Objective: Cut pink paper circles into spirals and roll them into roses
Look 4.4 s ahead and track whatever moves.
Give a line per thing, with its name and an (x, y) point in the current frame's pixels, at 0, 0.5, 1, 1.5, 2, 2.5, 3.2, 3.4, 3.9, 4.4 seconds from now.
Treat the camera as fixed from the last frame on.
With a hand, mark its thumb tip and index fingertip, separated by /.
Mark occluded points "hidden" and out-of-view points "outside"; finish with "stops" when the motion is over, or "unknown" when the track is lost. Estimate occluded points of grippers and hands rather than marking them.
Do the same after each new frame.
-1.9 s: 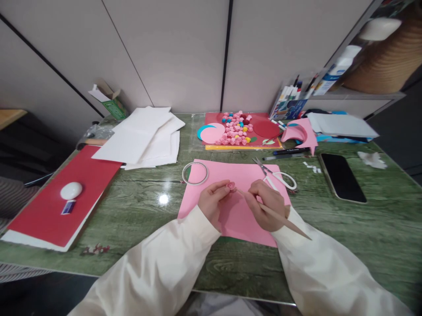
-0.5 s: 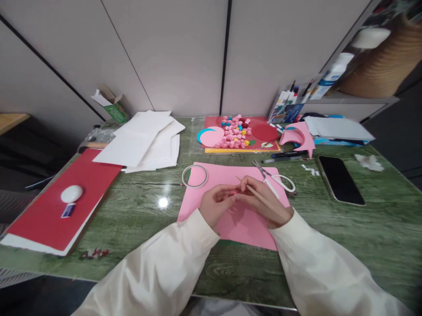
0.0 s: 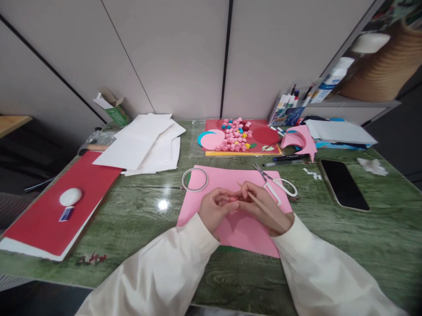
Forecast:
left hand: (241, 205)/(234, 196) (232, 196)/(235, 192) (236, 199)/(237, 192) (238, 203)/(230, 196) (232, 196)/(235, 190) (233, 200)/(228, 191) (235, 200)/(232, 195) (235, 199)/(233, 193) (236, 204)/(231, 192) (235, 199)/(232, 193)
right hand: (236, 203)/(248, 200) (238, 197)/(247, 194) (235, 201)/(243, 198) (236, 205)/(247, 201) (236, 197)/(246, 195) (242, 190)/(247, 191) stops

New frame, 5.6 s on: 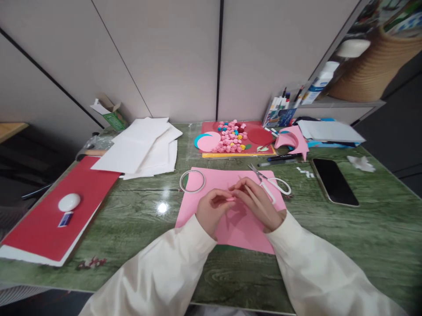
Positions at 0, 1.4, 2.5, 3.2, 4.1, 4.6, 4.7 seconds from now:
small pink paper rose: (231, 197) (231, 192) (231, 140) hidden hidden hidden hidden
thin wooden stick: (256, 198) (256, 199) (260, 198) (253, 200) (232, 193) (225, 169) (223, 162)
pink paper circle: (209, 141) (209, 141) (209, 141) (212, 139) (223, 148) (221, 181) (219, 181)
left hand: (235, 203)/(231, 199) (230, 197)/(228, 190) (237, 143)/(235, 140) (212, 146)/(205, 142) (222, 150)/(217, 146) (220, 181)/(214, 175) (220, 184)/(213, 176)
right hand: (237, 191)/(237, 191) (238, 191)/(237, 192) (239, 189)/(240, 187) (237, 192)/(236, 191) (242, 189)/(239, 180) (268, 187)/(272, 179) (268, 186)/(275, 183)

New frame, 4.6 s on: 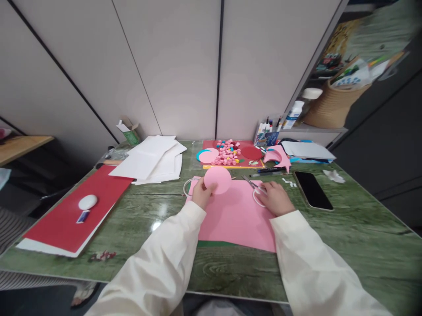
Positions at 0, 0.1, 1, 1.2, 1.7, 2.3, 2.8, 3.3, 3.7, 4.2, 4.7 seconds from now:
pink paper circle: (218, 181) (217, 181) (224, 189) (224, 188) (228, 188) (219, 182) (210, 179) stops
white-handled scissors: (257, 188) (256, 188) (268, 177) (281, 177) (251, 185) (248, 188) (238, 197) stops
left hand: (217, 184)/(213, 180) (217, 186)/(212, 181) (224, 194)/(219, 188) (224, 194)/(219, 188) (224, 193)/(221, 191) (218, 188)/(214, 186) (214, 186)/(207, 181) (214, 186)/(209, 182) (212, 186)/(208, 182) stops
right hand: (258, 193)/(261, 187) (258, 193)/(263, 190) (262, 175)/(261, 174) (270, 176)/(273, 176) (244, 192)/(245, 190) (244, 191)/(246, 197) (234, 203)/(239, 206) stops

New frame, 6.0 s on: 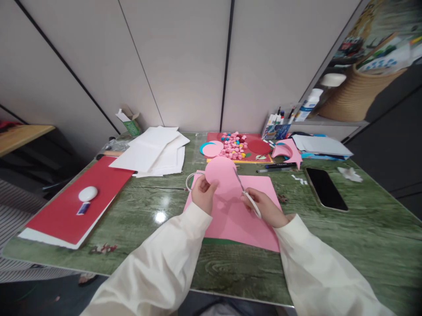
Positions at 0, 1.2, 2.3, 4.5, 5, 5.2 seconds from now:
pink paper circle: (220, 173) (223, 176) (225, 178) (229, 177) stops
left hand: (218, 181)/(211, 176) (225, 186)/(217, 179) (223, 184)/(220, 185) unknown

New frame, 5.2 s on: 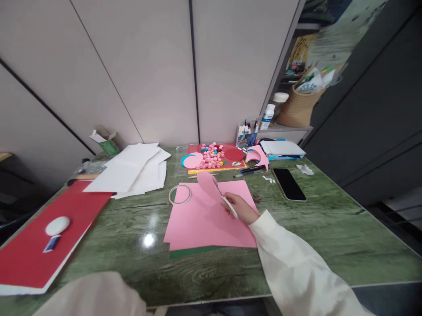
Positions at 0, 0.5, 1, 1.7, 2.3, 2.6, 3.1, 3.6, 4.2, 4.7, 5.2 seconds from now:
pink paper circle: (208, 185) (210, 181) (202, 182) (204, 185) (202, 185) (200, 185) (199, 185) (202, 187) (201, 186) stops

